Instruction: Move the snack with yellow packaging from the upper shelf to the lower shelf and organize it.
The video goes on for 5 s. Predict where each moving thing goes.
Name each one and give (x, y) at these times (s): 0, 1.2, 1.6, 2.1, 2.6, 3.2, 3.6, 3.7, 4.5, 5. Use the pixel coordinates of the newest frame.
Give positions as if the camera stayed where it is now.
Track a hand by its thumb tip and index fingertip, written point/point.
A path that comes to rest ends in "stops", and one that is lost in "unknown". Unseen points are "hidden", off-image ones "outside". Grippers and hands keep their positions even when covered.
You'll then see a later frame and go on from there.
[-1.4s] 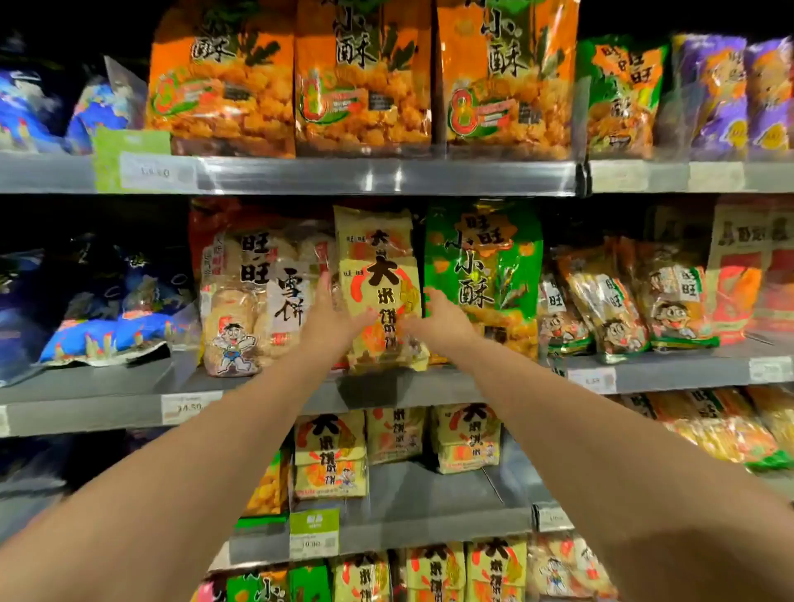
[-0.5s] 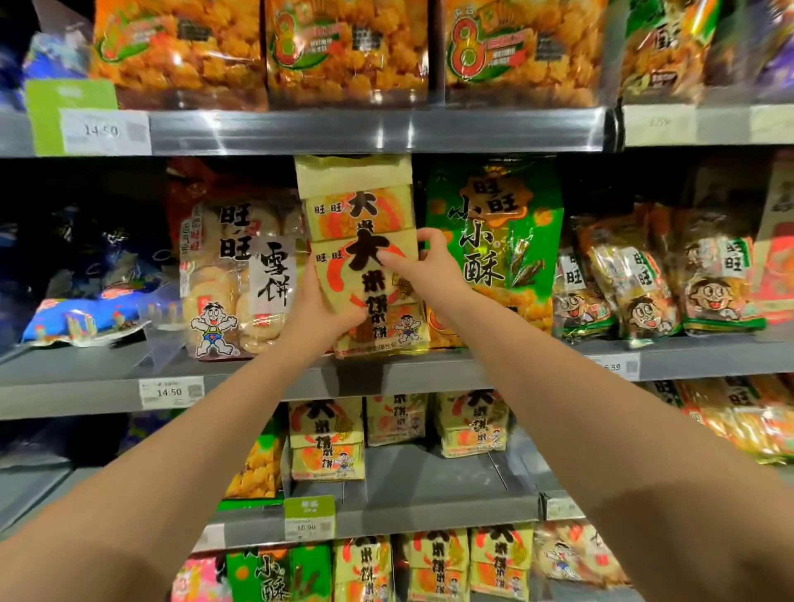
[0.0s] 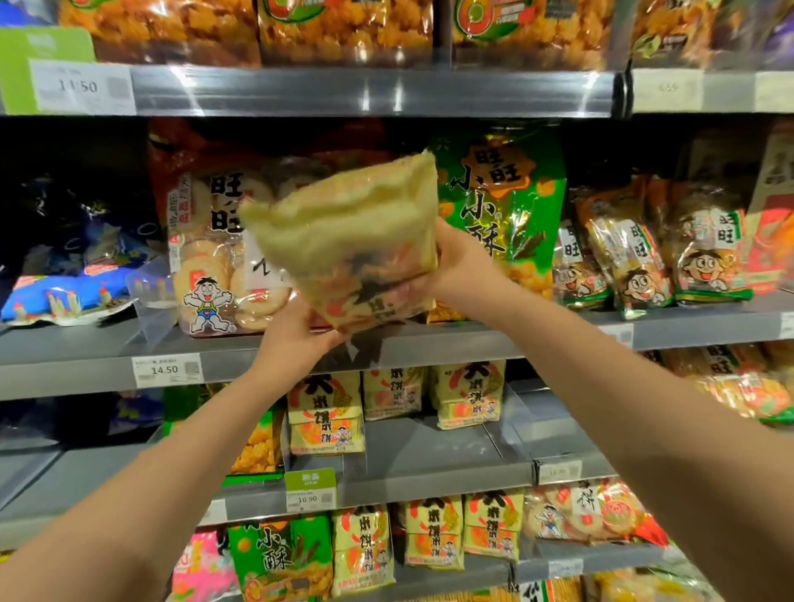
yellow rice cracker pack: (354, 246) (408, 414) (399, 418) (401, 415) (398, 419) (399, 419) (400, 415) (400, 414) (397, 407) (402, 384)
yellow rice cracker pack: (469, 391) (469, 391) (469, 391) (465, 398) (470, 400) (474, 409) (468, 404) (469, 402) (470, 395) (479, 378)
left hand: (350, 328)/(340, 311) (355, 421)/(349, 402) (381, 404)/(359, 405) (377, 404)/(372, 415) (424, 429)/(423, 380) (413, 425)/(414, 364) (411, 421)/(414, 359) (410, 422)/(414, 359) (404, 444)/(404, 390) (395, 495)/(386, 518)
right hand: (379, 301)/(392, 239) (409, 394)/(426, 402) (424, 392)/(436, 415) (481, 390)/(486, 391) (520, 385)/(512, 374) (492, 392)/(502, 386) (446, 418)/(472, 388) (446, 415)/(473, 380) (450, 425)/(469, 391) (422, 506)/(419, 505)

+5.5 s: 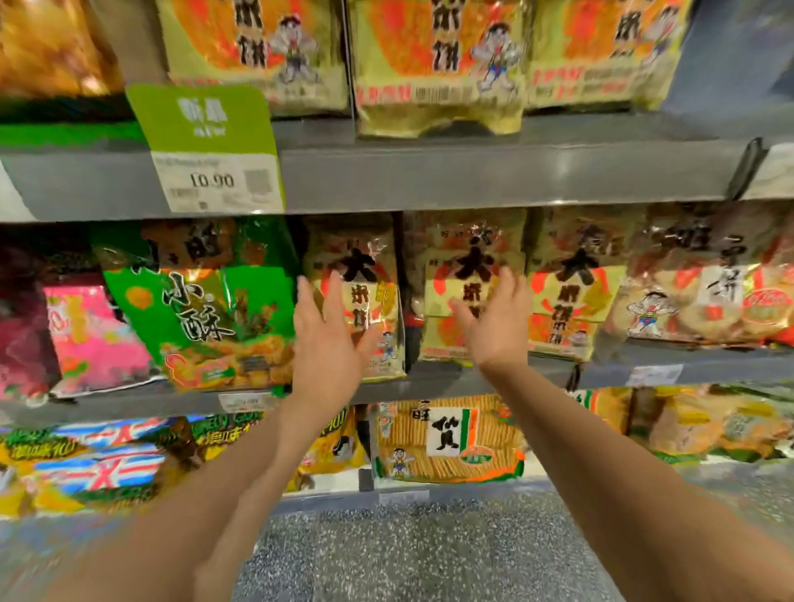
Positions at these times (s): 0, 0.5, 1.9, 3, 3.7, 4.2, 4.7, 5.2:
yellow rice cracker pack: (357, 295) (369, 295) (187, 445) hidden outside outside outside outside
yellow rice cracker pack: (469, 285) (451, 293) (508, 443) hidden hidden outside outside outside
left hand: (377, 321)/(328, 269) (386, 297)/(339, 265) (281, 421)/(246, 262) outside outside outside (216, 114)/outside (230, 14)/outside
right hand: (455, 292)/(509, 263) (457, 278)/(496, 282) (482, 302)/(535, 302) outside outside outside outside outside

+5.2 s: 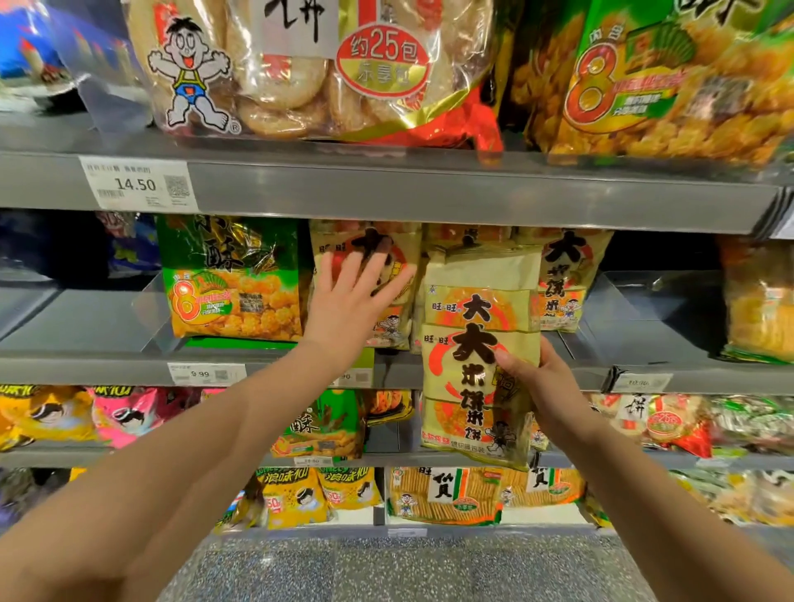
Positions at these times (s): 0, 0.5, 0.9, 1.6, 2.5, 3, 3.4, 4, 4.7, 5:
yellow rice cracker pack: (468, 235) (468, 235) (468, 235) (468, 235) (468, 235) (468, 235) (468, 235) (468, 235) (429, 289) (432, 288)
yellow rice cracker pack: (479, 355) (478, 358) (479, 356) (470, 360) (478, 361) (495, 346) (525, 342) (549, 289) (535, 295) (537, 291)
left hand: (364, 320)/(409, 258) (376, 323)/(389, 252) (385, 302)/(364, 255) (324, 358)/(354, 331) (398, 286)/(382, 214) (436, 298)/(427, 247) (523, 336)/(476, 284) (546, 272)/(532, 280) (542, 290)/(535, 253) (538, 292)/(534, 247)
right hand: (489, 354)/(494, 330) (494, 356)/(494, 332) (493, 353)/(496, 330) (481, 357)/(482, 337) (493, 359)/(495, 336) (518, 346)/(516, 324) (560, 340)/(554, 317) (597, 265)/(609, 255) (558, 308)/(573, 261) (555, 311)/(574, 260)

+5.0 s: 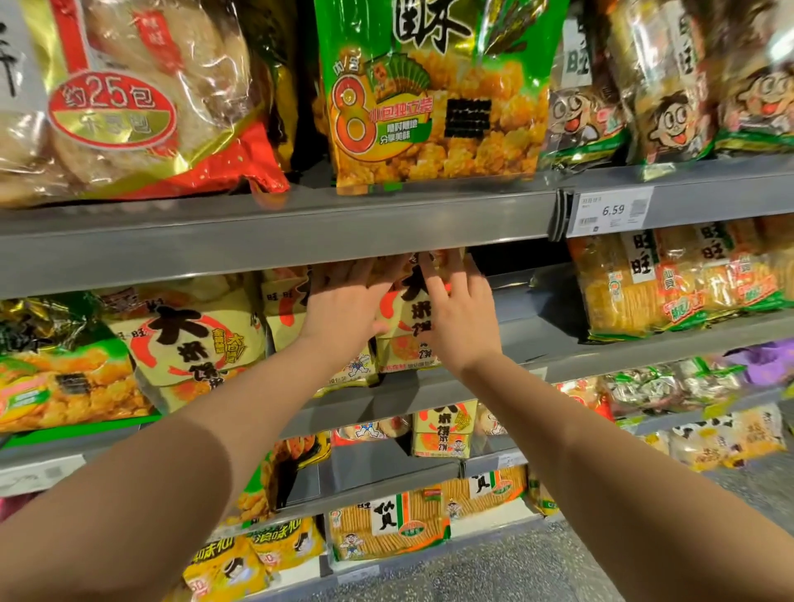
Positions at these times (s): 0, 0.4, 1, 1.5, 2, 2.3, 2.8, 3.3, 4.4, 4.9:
yellow rice cracker pack: (444, 428) (444, 428) (444, 428) (444, 428) (445, 412) (440, 425) (465, 518) (433, 441) (332, 334) (322, 341)
left hand: (395, 316)/(385, 271) (380, 328)/(376, 236) (405, 366)/(402, 321) (429, 451)/(425, 432) (436, 423)/(416, 416) (438, 429)/(418, 419) (460, 510)/(432, 494) (414, 433)/(359, 400) (306, 345)/(283, 322) (263, 298)/(260, 281)
right hand: (422, 330)/(428, 278) (424, 333)/(430, 264) (420, 360)/(423, 339) (452, 459)/(464, 447) (439, 423)/(477, 400) (436, 426)/(470, 407) (460, 498)/(497, 476) (409, 452)/(463, 399) (326, 345)/(357, 297) (363, 269)/(367, 262)

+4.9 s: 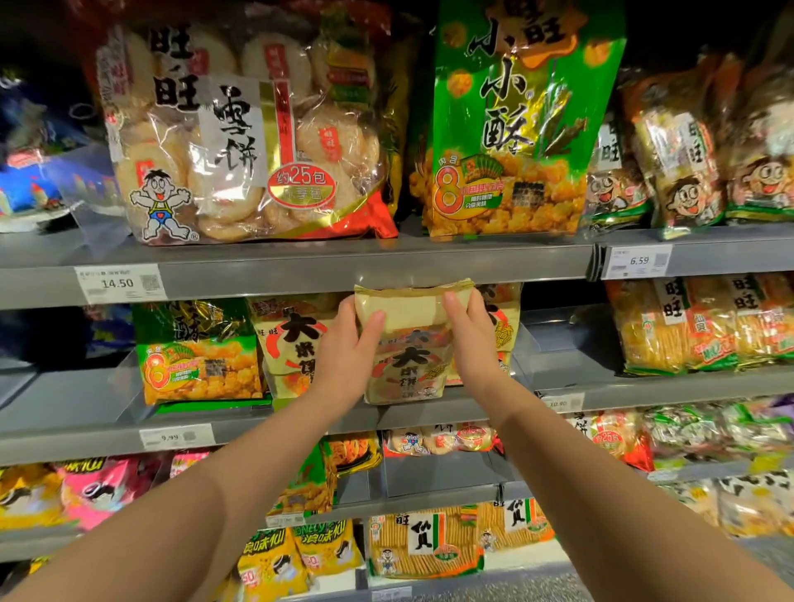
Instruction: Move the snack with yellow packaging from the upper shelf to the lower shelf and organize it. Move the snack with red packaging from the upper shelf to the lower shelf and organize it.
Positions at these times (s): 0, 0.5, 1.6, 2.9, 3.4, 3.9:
yellow rice cracker pack: (298, 345) (298, 345) (310, 346) (312, 357) stops
large red snow cracker bag: (248, 127) (248, 127) (248, 127) (248, 127) (268, 126) (274, 127)
left hand: (379, 308)/(372, 297) (375, 292)/(370, 316) (359, 314)/(351, 301) (341, 293)/(334, 317) (210, 140)/(168, 104) (202, 163)/(113, 119)
right hand: (447, 293)/(446, 289) (446, 291)/(445, 305) (399, 378)/(401, 359) (370, 307)/(376, 329) (344, 157)/(380, 135) (318, 171)/(395, 137)

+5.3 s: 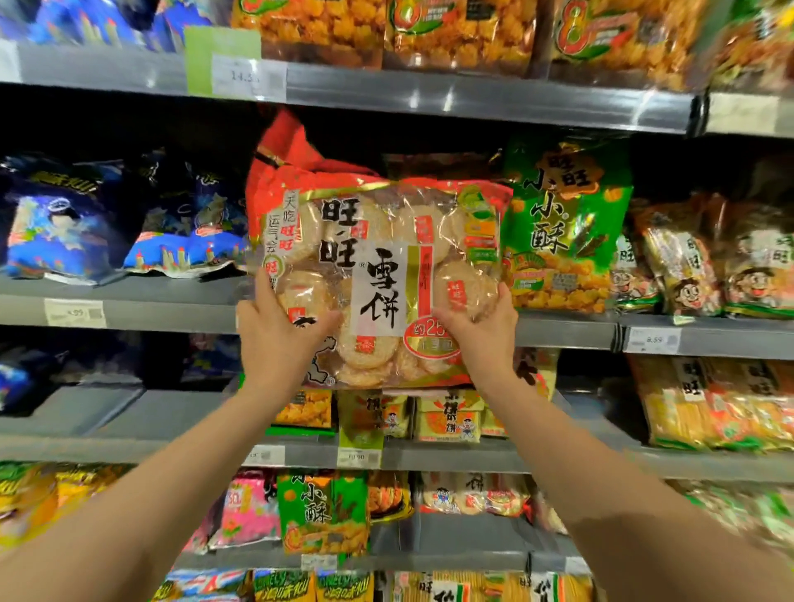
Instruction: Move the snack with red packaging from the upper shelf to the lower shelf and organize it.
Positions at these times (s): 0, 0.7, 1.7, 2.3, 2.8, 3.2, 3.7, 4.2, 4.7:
large red snow cracker bag: (378, 279) (465, 443) (503, 555) (492, 501) (477, 496) (480, 490) (478, 497) (482, 508) (482, 508)
left hand: (340, 309)/(266, 262) (406, 470)/(371, 448) (459, 585)/(437, 560) (463, 517)/(428, 477) (447, 516)/(418, 483) (452, 519)/(434, 478) (461, 513)/(444, 477) (404, 504)/(405, 513) (306, 481)/(306, 506)
right hand: (435, 304)/(503, 279) (521, 493)/(578, 457) outside/(568, 585) (523, 521)/(549, 504) (504, 509)/(531, 493) (500, 509)/(532, 491) (502, 509)/(540, 485) (428, 503)/(425, 517) (357, 484)/(354, 501)

